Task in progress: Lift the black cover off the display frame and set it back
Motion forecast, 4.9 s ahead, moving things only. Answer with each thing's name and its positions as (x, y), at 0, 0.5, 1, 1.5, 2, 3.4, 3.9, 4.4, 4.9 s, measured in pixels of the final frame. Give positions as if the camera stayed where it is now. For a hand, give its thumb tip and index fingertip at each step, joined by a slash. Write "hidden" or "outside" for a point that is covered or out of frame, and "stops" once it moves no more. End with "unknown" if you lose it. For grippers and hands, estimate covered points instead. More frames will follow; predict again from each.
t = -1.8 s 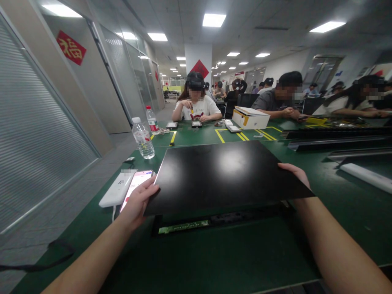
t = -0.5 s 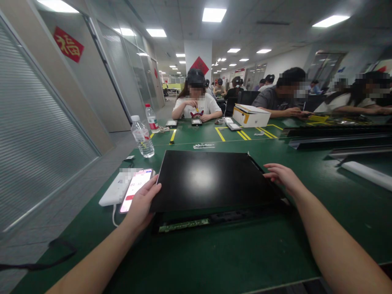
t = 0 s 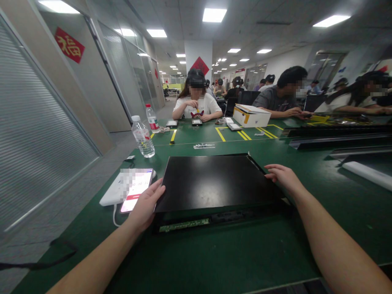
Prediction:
left hand: (169, 187)/(169, 177) (170, 192)/(168, 178) (173, 193)/(168, 178) (173, 194)/(168, 180) (171, 195)/(169, 182) (171, 195)/(168, 183) (172, 195)/(168, 182) (171, 194)/(167, 183) (173, 189)/(168, 181)

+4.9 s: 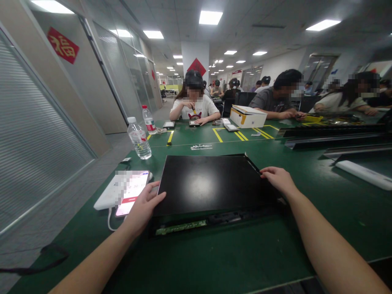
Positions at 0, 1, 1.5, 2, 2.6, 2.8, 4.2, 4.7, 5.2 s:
left hand: (169, 191)/(164, 182) (169, 199)/(165, 191) (168, 199)/(165, 192) (167, 199)/(164, 190) (171, 207)/(172, 191) (171, 217)/(176, 199) (171, 218)/(177, 197) (163, 202)/(167, 192) (160, 197)/(166, 189)

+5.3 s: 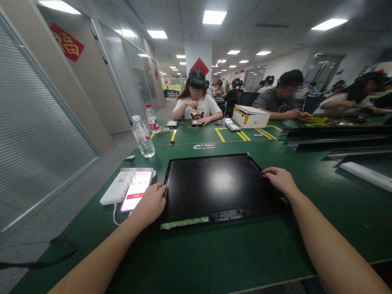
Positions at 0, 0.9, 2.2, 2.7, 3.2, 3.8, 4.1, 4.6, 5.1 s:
left hand: (163, 195)/(168, 187) (163, 194)/(169, 187) (167, 192)/(165, 175) (168, 194)/(163, 176) (168, 193)/(164, 177) (167, 192)/(165, 178) (167, 193)/(166, 181) (168, 193)/(165, 179) (172, 194)/(166, 178)

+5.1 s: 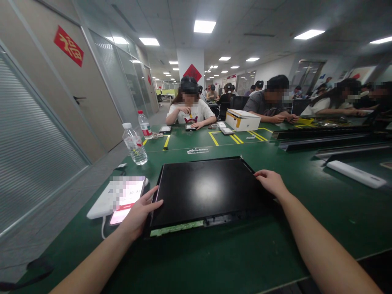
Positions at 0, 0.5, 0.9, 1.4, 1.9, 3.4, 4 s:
flat black cover panel: (207, 187) (207, 186) (206, 186) (206, 182) (204, 175) (274, 154) (284, 160)
left hand: (165, 202)/(159, 186) (163, 201)/(159, 183) (162, 196)/(160, 178) (162, 196)/(158, 177) (152, 191)/(147, 172) unknown
right hand: (258, 177)/(253, 177) (259, 177)/(254, 177) (258, 177)/(253, 177) (259, 175)/(255, 172) (259, 166)/(255, 165) (291, 163)/(303, 166) (297, 166)/(310, 165)

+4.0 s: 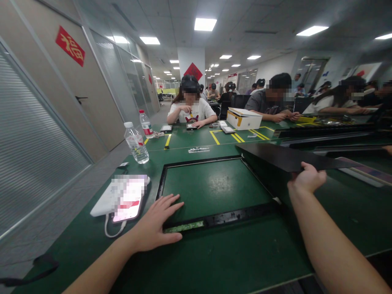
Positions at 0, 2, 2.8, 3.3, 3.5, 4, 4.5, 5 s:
flat black cover panel: (287, 158) (277, 160) (260, 149) (229, 163) (225, 171) (203, 174) (200, 175) (198, 175)
left hand: (181, 237)/(184, 204) (180, 237)/(185, 204) (178, 226)/(182, 200) (157, 188)/(161, 180) (155, 189)/(160, 179) (142, 187)/(146, 175) (146, 189)/(146, 174) (147, 189)/(147, 175)
right hand: (299, 164)/(313, 163) (288, 173)/(294, 170) (289, 163)/(292, 159) unknown

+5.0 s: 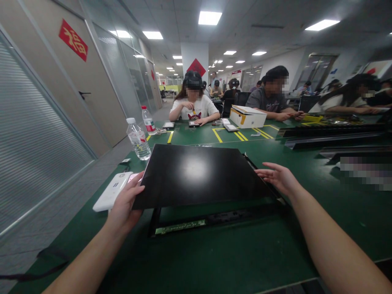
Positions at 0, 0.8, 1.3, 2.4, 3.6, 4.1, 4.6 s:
flat black cover panel: (200, 173) (210, 179) (211, 182) stops
left hand: (149, 186)/(149, 172) (162, 194)/(160, 180) (162, 194)/(160, 181) (166, 196)/(163, 182) (167, 194)/(162, 185) (168, 194)/(163, 185) (168, 195)/(165, 182)
right hand: (264, 166)/(262, 164) (266, 168)/(269, 167) (264, 170)/(267, 168) (264, 173)/(263, 175) stops

